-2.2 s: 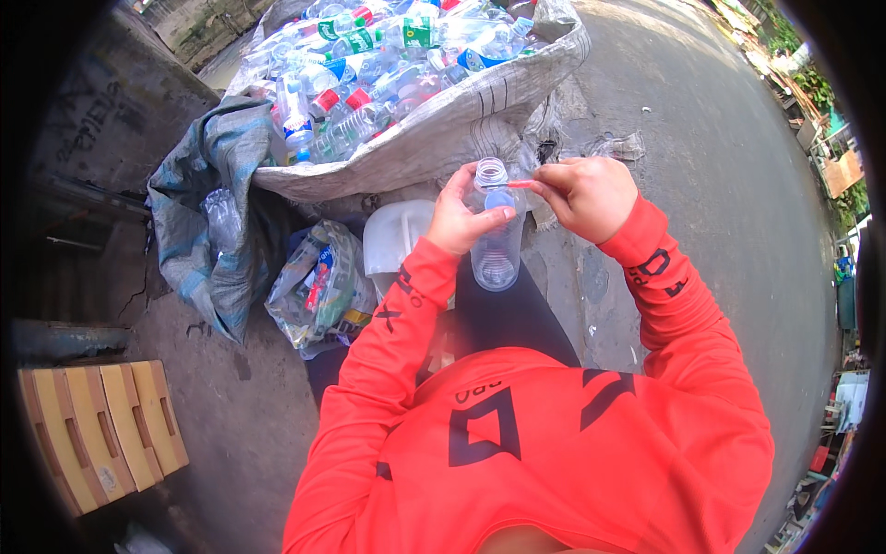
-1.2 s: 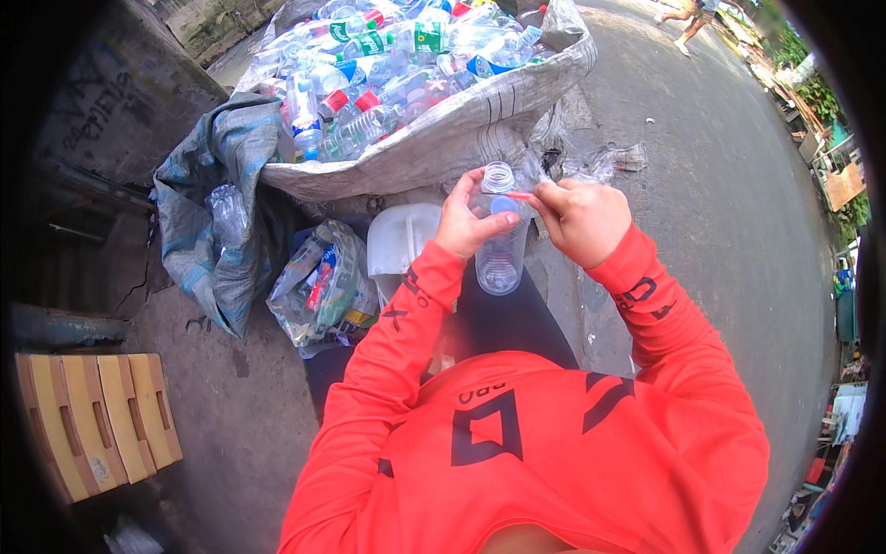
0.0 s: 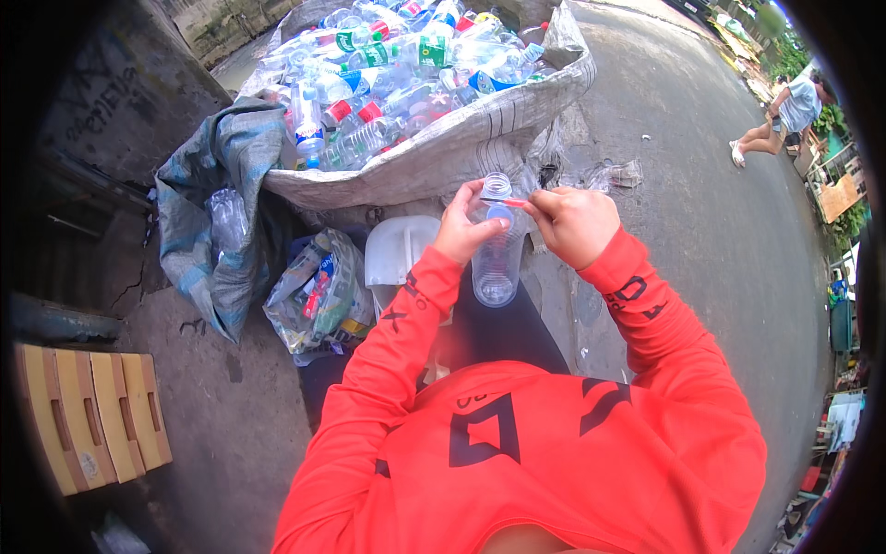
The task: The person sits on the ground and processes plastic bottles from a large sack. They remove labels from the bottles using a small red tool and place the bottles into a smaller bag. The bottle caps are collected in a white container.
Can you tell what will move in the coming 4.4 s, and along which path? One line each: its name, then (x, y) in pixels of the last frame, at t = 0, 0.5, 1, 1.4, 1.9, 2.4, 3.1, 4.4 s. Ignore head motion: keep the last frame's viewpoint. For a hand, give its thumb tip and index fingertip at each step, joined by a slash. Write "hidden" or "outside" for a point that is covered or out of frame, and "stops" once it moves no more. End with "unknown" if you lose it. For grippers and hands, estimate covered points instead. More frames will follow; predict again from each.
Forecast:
small red knife: (511, 204) (532, 212) (534, 182) (567, 199) (501, 199) (469, 239) (476, 223) hidden
large clear plastic bottle: (496, 247) (505, 243) (507, 210) (525, 224) (460, 244) (419, 222) (434, 194) (370, 174)
left hand: (506, 222)/(493, 185) (510, 232)/(502, 182) (482, 206)/(474, 192) (411, 291)/(394, 280) (463, 263)/(458, 248) (417, 243)/(417, 239) (407, 251)/(418, 247) (345, 219)/(373, 219)
right hand: (531, 209)/(543, 209) (552, 218)/(560, 219) (505, 210)/(527, 179) (540, 208)/(543, 192) (464, 231)/(468, 220) (446, 272)/(447, 260) (449, 246)/(454, 247) (389, 259)/(407, 222)

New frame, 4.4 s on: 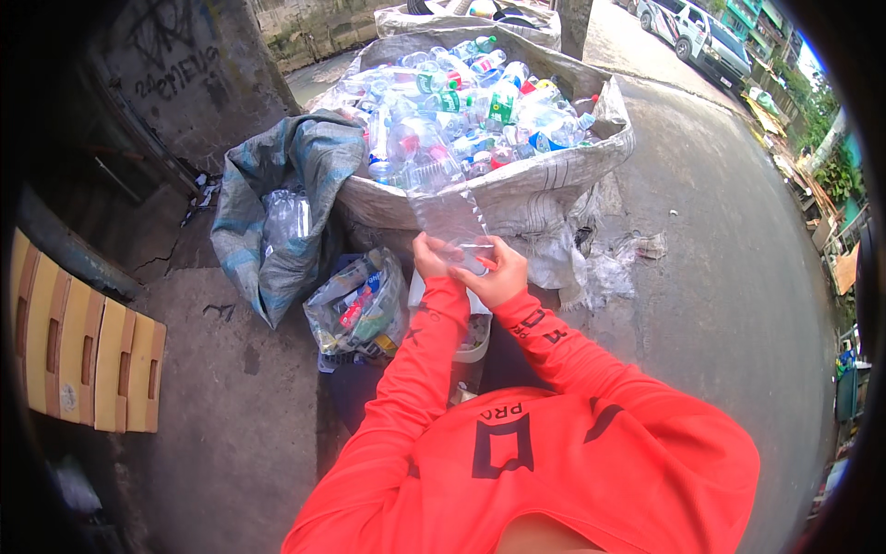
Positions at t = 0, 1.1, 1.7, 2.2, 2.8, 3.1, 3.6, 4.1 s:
small red knife: hidden (562, 226) (564, 263) (536, 312) (506, 310) (510, 309) (513, 301) (492, 206)
large clear plastic bottle: (440, 201) (518, 262) (152, 292) (283, 219) hidden hidden hidden hidden
ribbed clear plastic bottle: (428, 175) (428, 175) (428, 175) (428, 175) (428, 175) (431, 176) (416, 127) (464, 229)
left hand: (415, 232)/(438, 239) (521, 248)/(518, 239) (177, 284)/(146, 294) (291, 300)/(263, 300) (397, 157)/(379, 134) (433, 194)/(432, 157) (405, 119)/(382, 113) (461, 216)/(440, 205)
right hand: (455, 269)/(475, 241) (530, 249)/(533, 241) (541, 278)/(541, 272) (524, 319)/(530, 310) (512, 312)/(517, 307) (514, 312)/(522, 310) (511, 304)/(518, 301) (471, 227)/(480, 210)

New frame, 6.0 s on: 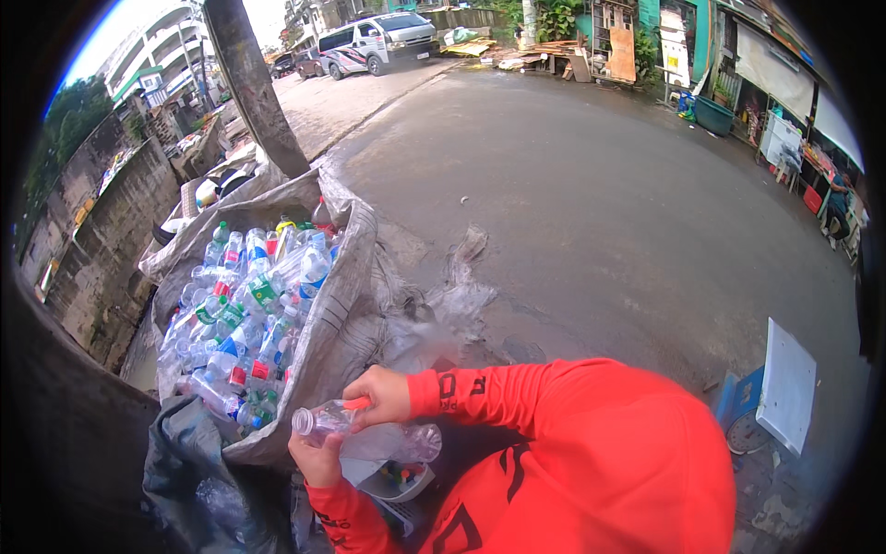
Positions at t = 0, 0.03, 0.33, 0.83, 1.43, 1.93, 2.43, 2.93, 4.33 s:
small red knife: (356, 404) (355, 405) (368, 424) (406, 413) (400, 410) (402, 406) (396, 405) (270, 426) (380, 454)
ribbed clear plastic bottle: (368, 429) (365, 432) (376, 456) (165, 533) hidden hidden hidden hidden hidden
Coca-Cola bottle with red label: hidden hidden hidden hidden hidden hidden (216, 383) (264, 461) outside
left hand: (338, 435)/(325, 412) (339, 436)/(324, 414) (361, 445)/(347, 444) outside (231, 403)/(200, 398) (305, 356)/(301, 335) (215, 412)/(224, 393) (280, 492)/(254, 453) outside/(287, 550)
right hand: (355, 426)/(352, 405) (357, 429)/(354, 409) (374, 444)/(360, 428) (411, 428)/(409, 414) (409, 412)/(409, 407) (410, 406)/(410, 403) (403, 408)/(405, 404) (289, 438)/(275, 430) (391, 465)/(398, 457)

